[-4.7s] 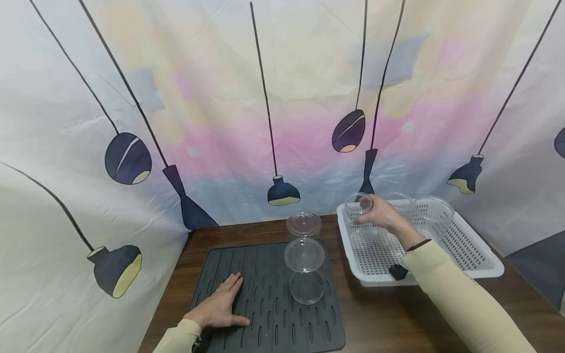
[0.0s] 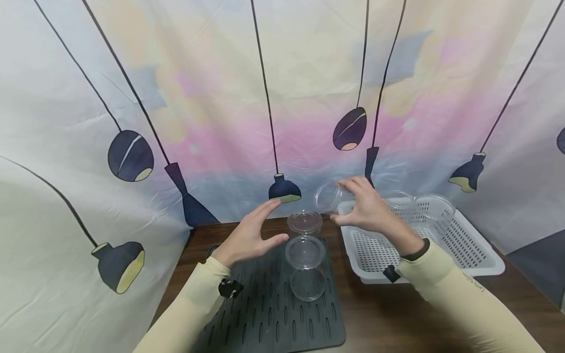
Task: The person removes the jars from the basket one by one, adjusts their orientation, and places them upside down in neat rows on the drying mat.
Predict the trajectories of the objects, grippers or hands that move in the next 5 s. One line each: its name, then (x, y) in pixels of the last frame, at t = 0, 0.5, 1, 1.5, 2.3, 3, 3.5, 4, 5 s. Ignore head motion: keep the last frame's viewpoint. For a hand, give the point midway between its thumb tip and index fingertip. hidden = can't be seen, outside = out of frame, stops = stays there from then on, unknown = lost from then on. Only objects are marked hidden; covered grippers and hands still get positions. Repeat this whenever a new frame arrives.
clear plastic jar: (345, 208) (338, 207) (334, 208) (331, 207) stops
left hand: (279, 218) (291, 212) (293, 209) (296, 208) stops
right hand: (327, 201) (323, 204) (317, 207) (313, 209) (310, 211) (307, 213) (306, 213) (307, 214) (316, 208)

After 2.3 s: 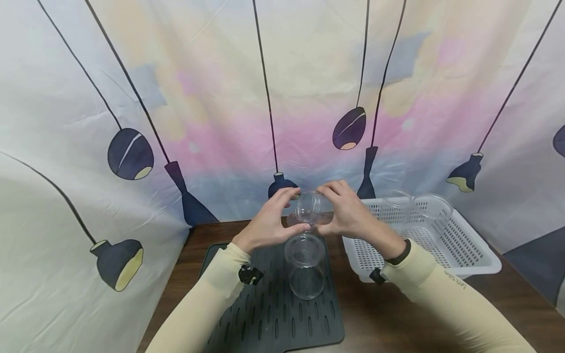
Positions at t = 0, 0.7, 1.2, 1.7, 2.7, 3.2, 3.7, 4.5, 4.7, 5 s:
right hand: (309, 210) (306, 212) (305, 212) (307, 213) (316, 206) (332, 200) (342, 199) (348, 199) stops

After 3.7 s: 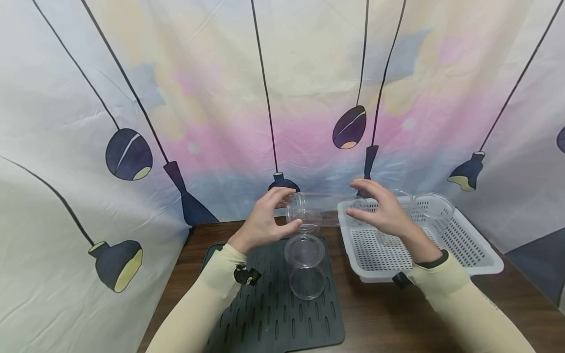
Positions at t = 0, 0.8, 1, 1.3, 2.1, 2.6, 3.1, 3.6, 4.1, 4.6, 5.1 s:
left hand: (292, 207) (292, 206) (292, 205) (291, 205) (292, 206) (292, 205) (290, 206) (288, 206) (283, 210) (271, 215) (256, 229)
right hand: (342, 199) (348, 199) (349, 200) (350, 200) (352, 199) (354, 198) (356, 194) (355, 190) stops

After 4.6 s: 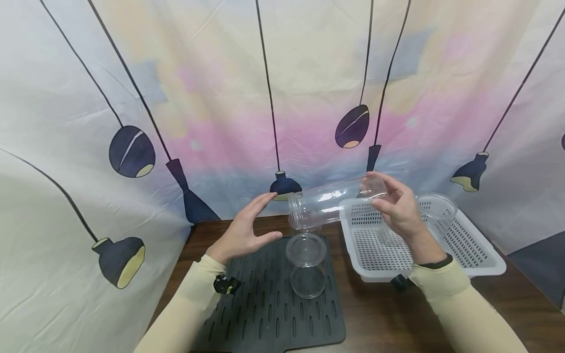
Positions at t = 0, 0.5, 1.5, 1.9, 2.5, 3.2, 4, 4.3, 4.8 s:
clear plastic jar: (337, 202) (337, 207) (332, 227) (330, 233) (329, 243) (329, 251) (325, 259) (324, 263) (320, 270)
left hand: (273, 214) (258, 228) (239, 255) (235, 262) (233, 269) (233, 275) (233, 283) (233, 284) unknown
right hand: (362, 188) (362, 190) (356, 201) (352, 205) (346, 213) (338, 223) (327, 236) (323, 239) (315, 250)

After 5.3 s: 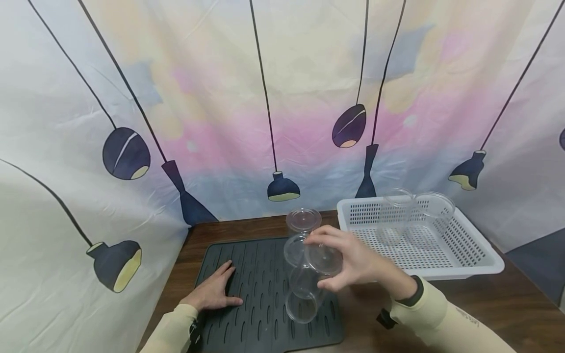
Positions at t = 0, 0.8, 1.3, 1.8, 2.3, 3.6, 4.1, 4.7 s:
clear plastic jar: (313, 282) (311, 295) (312, 296) (312, 298) (311, 301) stops
right hand: (304, 266) (298, 279) (297, 282) (297, 284) (294, 288) stops

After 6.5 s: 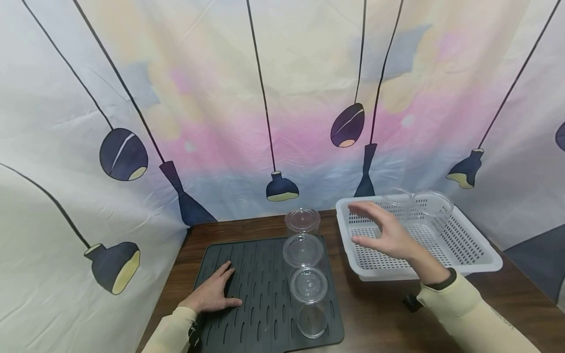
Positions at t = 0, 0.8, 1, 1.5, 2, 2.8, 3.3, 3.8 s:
right hand: (344, 223) (365, 205) (369, 203) (377, 200) (382, 197) (387, 195) (389, 193) (389, 191)

